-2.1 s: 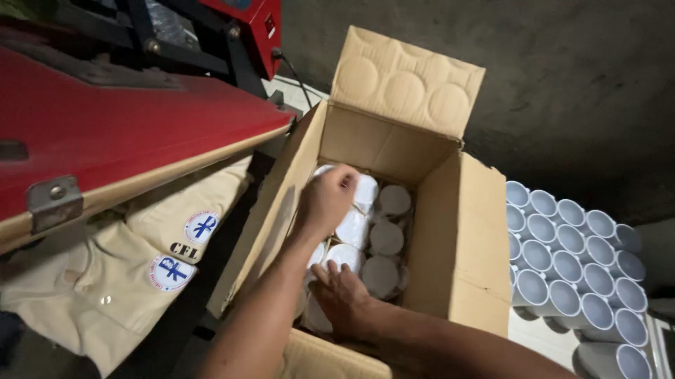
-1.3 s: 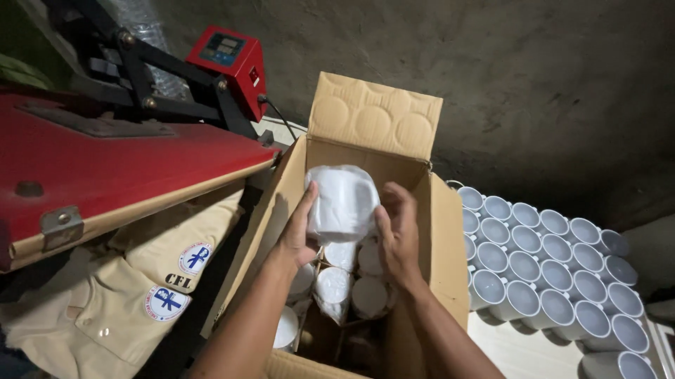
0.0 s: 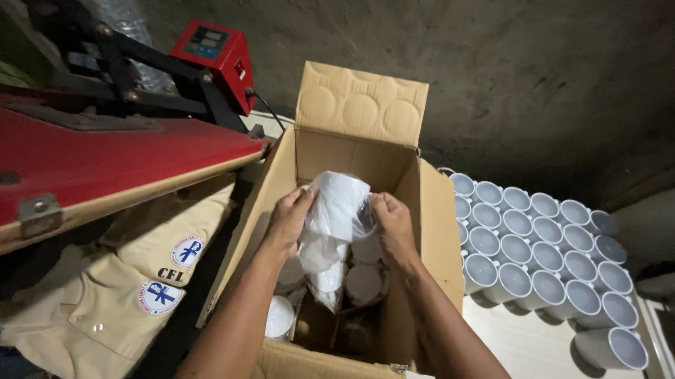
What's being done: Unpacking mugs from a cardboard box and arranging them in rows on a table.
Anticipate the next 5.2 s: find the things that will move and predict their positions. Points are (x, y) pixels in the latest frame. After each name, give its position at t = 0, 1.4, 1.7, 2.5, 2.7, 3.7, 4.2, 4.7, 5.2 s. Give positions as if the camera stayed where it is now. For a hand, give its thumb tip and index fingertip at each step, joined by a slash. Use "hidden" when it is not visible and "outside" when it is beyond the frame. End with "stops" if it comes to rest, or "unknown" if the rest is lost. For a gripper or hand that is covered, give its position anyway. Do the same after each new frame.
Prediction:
white ceramic mug: (341, 207) (368, 201) (475, 328) (573, 349) (579, 349) (583, 340) (588, 344) (582, 341) (582, 341)
white ceramic mug: (613, 348) (613, 348) (613, 348) (630, 356) stops
clear plastic mug wrapper: (329, 226) (340, 327) stops
left hand: (313, 190)/(323, 190) (332, 240)/(339, 234) (521, 337)/(533, 274) outside/(611, 327) (621, 374)/(612, 323) (629, 361)/(620, 312) (630, 363)/(629, 315) (501, 296)/(492, 285) (470, 264)/(450, 255)
right hand: (374, 197)/(368, 211) (426, 212)/(421, 220) (581, 332)/(570, 340) (631, 374)/outside (622, 366)/outside (644, 359)/(663, 343) (642, 297)/(646, 290) outside/(668, 323) (652, 357)/(649, 348)

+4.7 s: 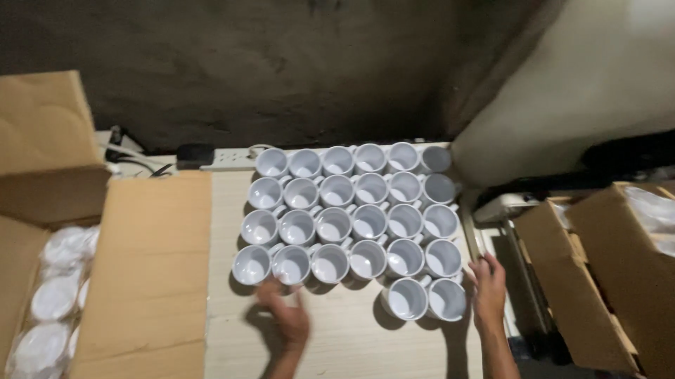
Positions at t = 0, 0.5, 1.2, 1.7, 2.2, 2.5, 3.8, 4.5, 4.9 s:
white ceramic mug: (252, 265) (254, 268) (254, 267) (256, 269) (256, 268) (256, 269) (186, 311) hidden hidden
left hand: (296, 288)/(278, 282) (252, 265)/(239, 256) (259, 268)/(236, 258) (273, 283)/(234, 259) (281, 286)/(234, 262) (284, 286)/(234, 264) outside outside outside
right hand: (484, 262)/(485, 254) (461, 299)/(465, 288) (466, 303)/(465, 288) (459, 307)/(474, 297) (400, 321)/(466, 309) (406, 323)/(467, 306) (264, 337)/(260, 324) outside outside

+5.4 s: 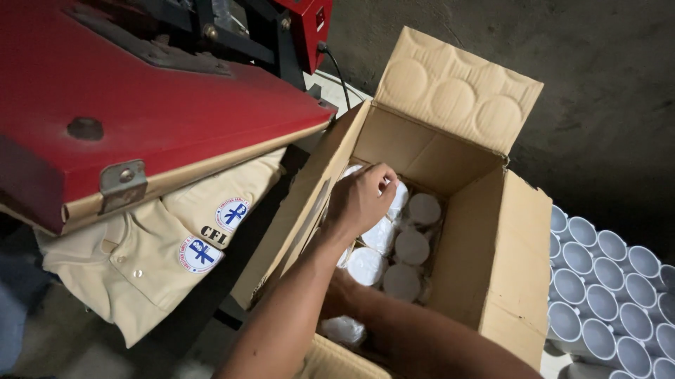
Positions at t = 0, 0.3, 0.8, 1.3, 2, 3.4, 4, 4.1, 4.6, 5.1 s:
white ceramic mug: hidden hidden (319, 303) (423, 197) (413, 196) (392, 178) (438, 198) (453, 194) (460, 209) (462, 221)
clear plastic mug wrapper: hidden hidden (320, 309) (432, 199) (423, 199) (398, 219) (387, 195) (392, 222) (301, 311) (313, 317)
left hand: (395, 179)/(389, 180) (401, 188)/(395, 187) (373, 163)/(371, 162) (383, 173)/(406, 176) (375, 178)/(395, 170) (360, 167)/(382, 160) (361, 173)/(363, 165) (359, 184)/(363, 174) (309, 305)/(304, 298) (323, 292)/(315, 281)
right hand: (323, 306)/(319, 300) (300, 312)/(294, 298) (319, 318)/(311, 250) (394, 238)/(428, 208) (446, 208)/(444, 211) (400, 241)/(404, 237) (470, 198)/(447, 217) (474, 198)/(457, 220) (467, 204)/(462, 223) (453, 219)/(457, 233)

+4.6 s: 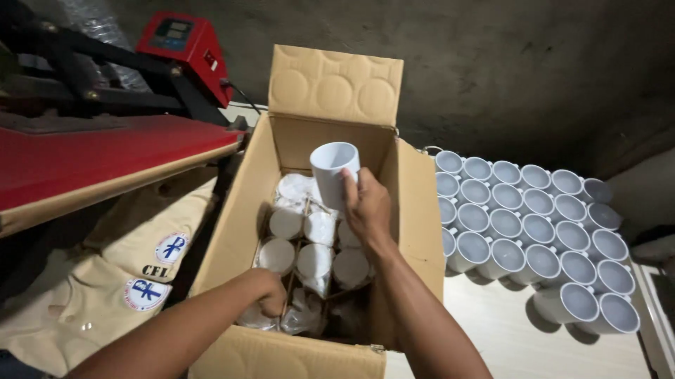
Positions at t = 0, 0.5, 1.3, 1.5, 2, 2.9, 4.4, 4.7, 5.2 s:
white ceramic mug: (335, 175) (325, 182) (552, 304) (588, 315) (550, 300) (552, 301) (532, 303) stops
clear plastic mug wrapper: (259, 314) (279, 315) hidden hidden hidden hidden (270, 318) stops
left hand: (275, 310)/(271, 305) (284, 293)/(275, 286) (594, 352)/(624, 258) (627, 350)/(635, 280) (573, 324)/(570, 274) (572, 324)/(567, 275) (326, 196)/(319, 191) (329, 196)/(322, 190) (324, 196)/(316, 191)
right hand: (347, 170)/(355, 188) (336, 185)/(349, 196) (637, 310)/(610, 318) (649, 310)/(636, 323) (612, 318)/(633, 295) (596, 321)/(618, 292) (348, 252)/(353, 248) (346, 275)/(348, 261) (345, 281)/(347, 258)

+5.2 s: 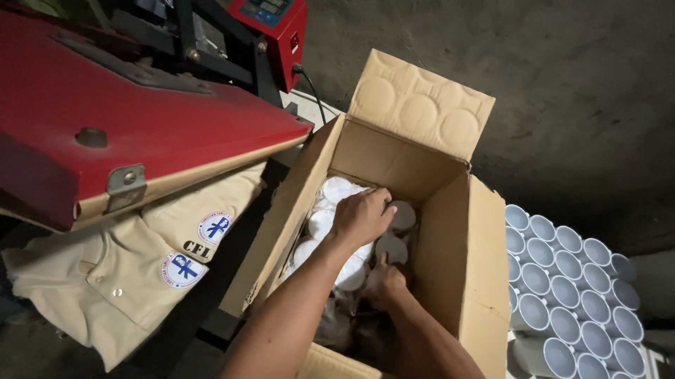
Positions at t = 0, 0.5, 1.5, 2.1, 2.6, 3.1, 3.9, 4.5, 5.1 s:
white ceramic mug: (377, 286) (372, 290) (403, 194) (395, 200) (428, 194) (432, 199) (420, 201) (527, 302) (552, 352)
clear plastic mug wrapper: (376, 288) (371, 292) (408, 192) (398, 203) (388, 207) (383, 259) (339, 292) hidden hidden
left hand: (394, 208)/(385, 200) (392, 214)/(383, 207) (377, 174)/(399, 183) (371, 180)/(390, 185) (389, 188)/(371, 171) (385, 251)/(380, 241) (390, 252)/(395, 241) (590, 344)/(574, 264) outside/(585, 332)
right hand: (368, 292)/(372, 268) (370, 286)/(373, 278) (387, 228)/(435, 186) (433, 208)/(423, 214) (455, 202)/(442, 220) (452, 204)/(445, 221) (442, 211)/(442, 226) (613, 314)/(584, 311) (622, 366)/(620, 358)

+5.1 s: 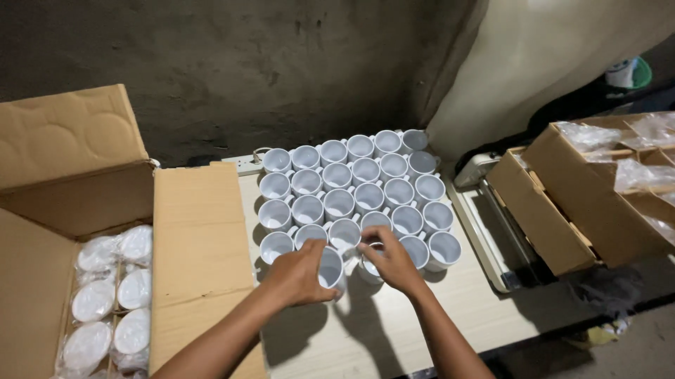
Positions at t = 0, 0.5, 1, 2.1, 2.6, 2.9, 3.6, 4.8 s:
white ceramic mug: (328, 270) (342, 273) stops
white ceramic mug: (133, 334) (133, 334) (133, 334) (133, 334) (133, 334) (133, 334) (122, 334) outside
clear plastic mug wrapper: (133, 340) (133, 340) (133, 340) (133, 340) (133, 340) (133, 340) (124, 341) outside
left hand: (335, 297)/(322, 242) (355, 290)/(337, 243) (360, 283)/(343, 242) (173, 214)/(168, 206) (37, 256)/(41, 254) (21, 253)/(25, 254) (14, 249)/(20, 249) outside/(3, 232)
right hand: (359, 251)/(361, 243) (373, 275)/(383, 243) (379, 273)/(382, 244) (261, 290)/(270, 283) outside (139, 317)/(140, 310) (134, 339)/(100, 313) (11, 247)/(19, 247)

